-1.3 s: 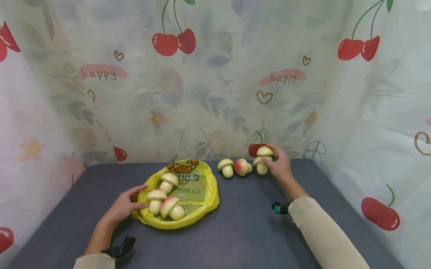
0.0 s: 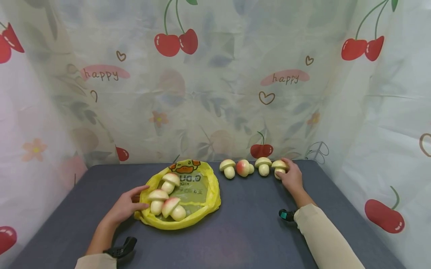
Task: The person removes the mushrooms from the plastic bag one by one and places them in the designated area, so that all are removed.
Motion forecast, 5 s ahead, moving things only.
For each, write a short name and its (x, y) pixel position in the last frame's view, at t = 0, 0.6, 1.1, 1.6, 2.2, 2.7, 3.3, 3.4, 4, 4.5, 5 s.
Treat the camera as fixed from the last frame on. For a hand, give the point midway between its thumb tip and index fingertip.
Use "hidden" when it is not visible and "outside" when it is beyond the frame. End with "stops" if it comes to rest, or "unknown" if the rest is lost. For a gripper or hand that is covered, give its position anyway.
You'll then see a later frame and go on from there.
right hand: (277, 164) (278, 164) (280, 168) (277, 172) (258, 178) (237, 185) (220, 190) (217, 191) (199, 190) (184, 189) (175, 197)

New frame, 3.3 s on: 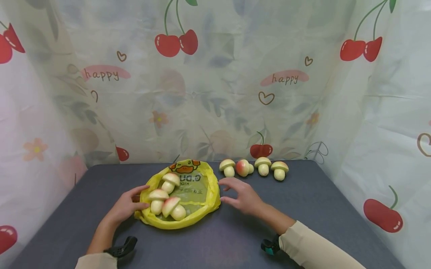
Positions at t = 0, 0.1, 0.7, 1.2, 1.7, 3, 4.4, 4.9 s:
cream toy mushroom: (174, 208) (174, 208) (174, 208) (174, 208) (174, 208) (179, 201) (228, 159) (251, 151)
right hand: (220, 190) (217, 190) (199, 189) (184, 188) (175, 197) (180, 196) (228, 158) (250, 151)

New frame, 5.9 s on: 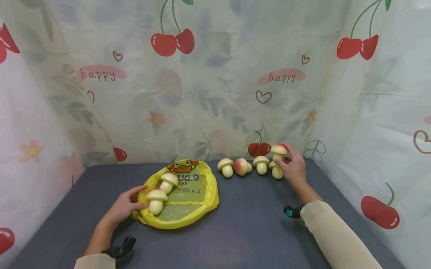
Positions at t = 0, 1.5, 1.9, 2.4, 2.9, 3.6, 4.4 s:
cream toy mushroom: (279, 152) (297, 169) stops
right hand: (277, 151) (295, 164) (294, 165) (293, 164) (295, 166) (293, 168) (266, 173)

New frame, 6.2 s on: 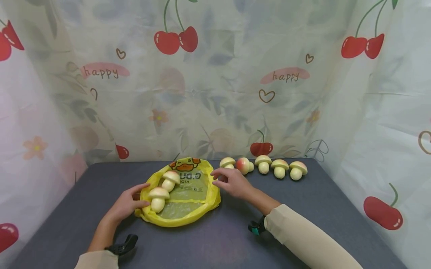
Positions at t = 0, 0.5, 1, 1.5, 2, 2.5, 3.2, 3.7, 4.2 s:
cream toy mushroom: (158, 199) (158, 199) (158, 199) (158, 199) (158, 199) (157, 200) (163, 203) (172, 198) (184, 185)
right hand: (212, 177) (198, 175) (183, 174) (170, 180) (162, 190) (158, 193) (162, 195) (170, 190) (185, 179)

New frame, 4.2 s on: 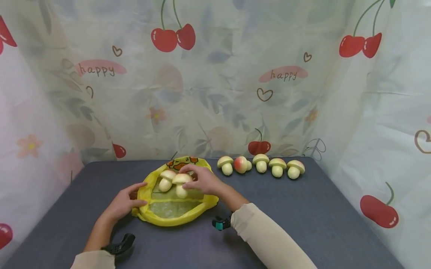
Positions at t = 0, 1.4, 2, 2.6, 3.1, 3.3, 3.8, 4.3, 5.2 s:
cream toy mushroom: (182, 185) (221, 180) (231, 182) (236, 180) stops
right hand: (182, 179) (222, 174) (231, 175) (235, 173) (237, 172) (237, 173) (240, 173) (237, 169) (215, 160)

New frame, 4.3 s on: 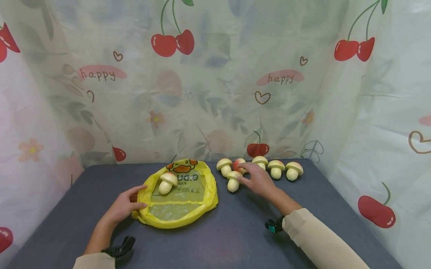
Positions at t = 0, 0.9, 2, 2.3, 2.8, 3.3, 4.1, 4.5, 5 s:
cream toy mushroom: (167, 183) (167, 183) (167, 183) (167, 183) (167, 183) (166, 185) (173, 193) (180, 191) (191, 186)
right hand: (236, 171) (214, 161) (190, 164) (183, 170) (173, 173) (166, 180) (173, 186) (180, 184) (191, 180)

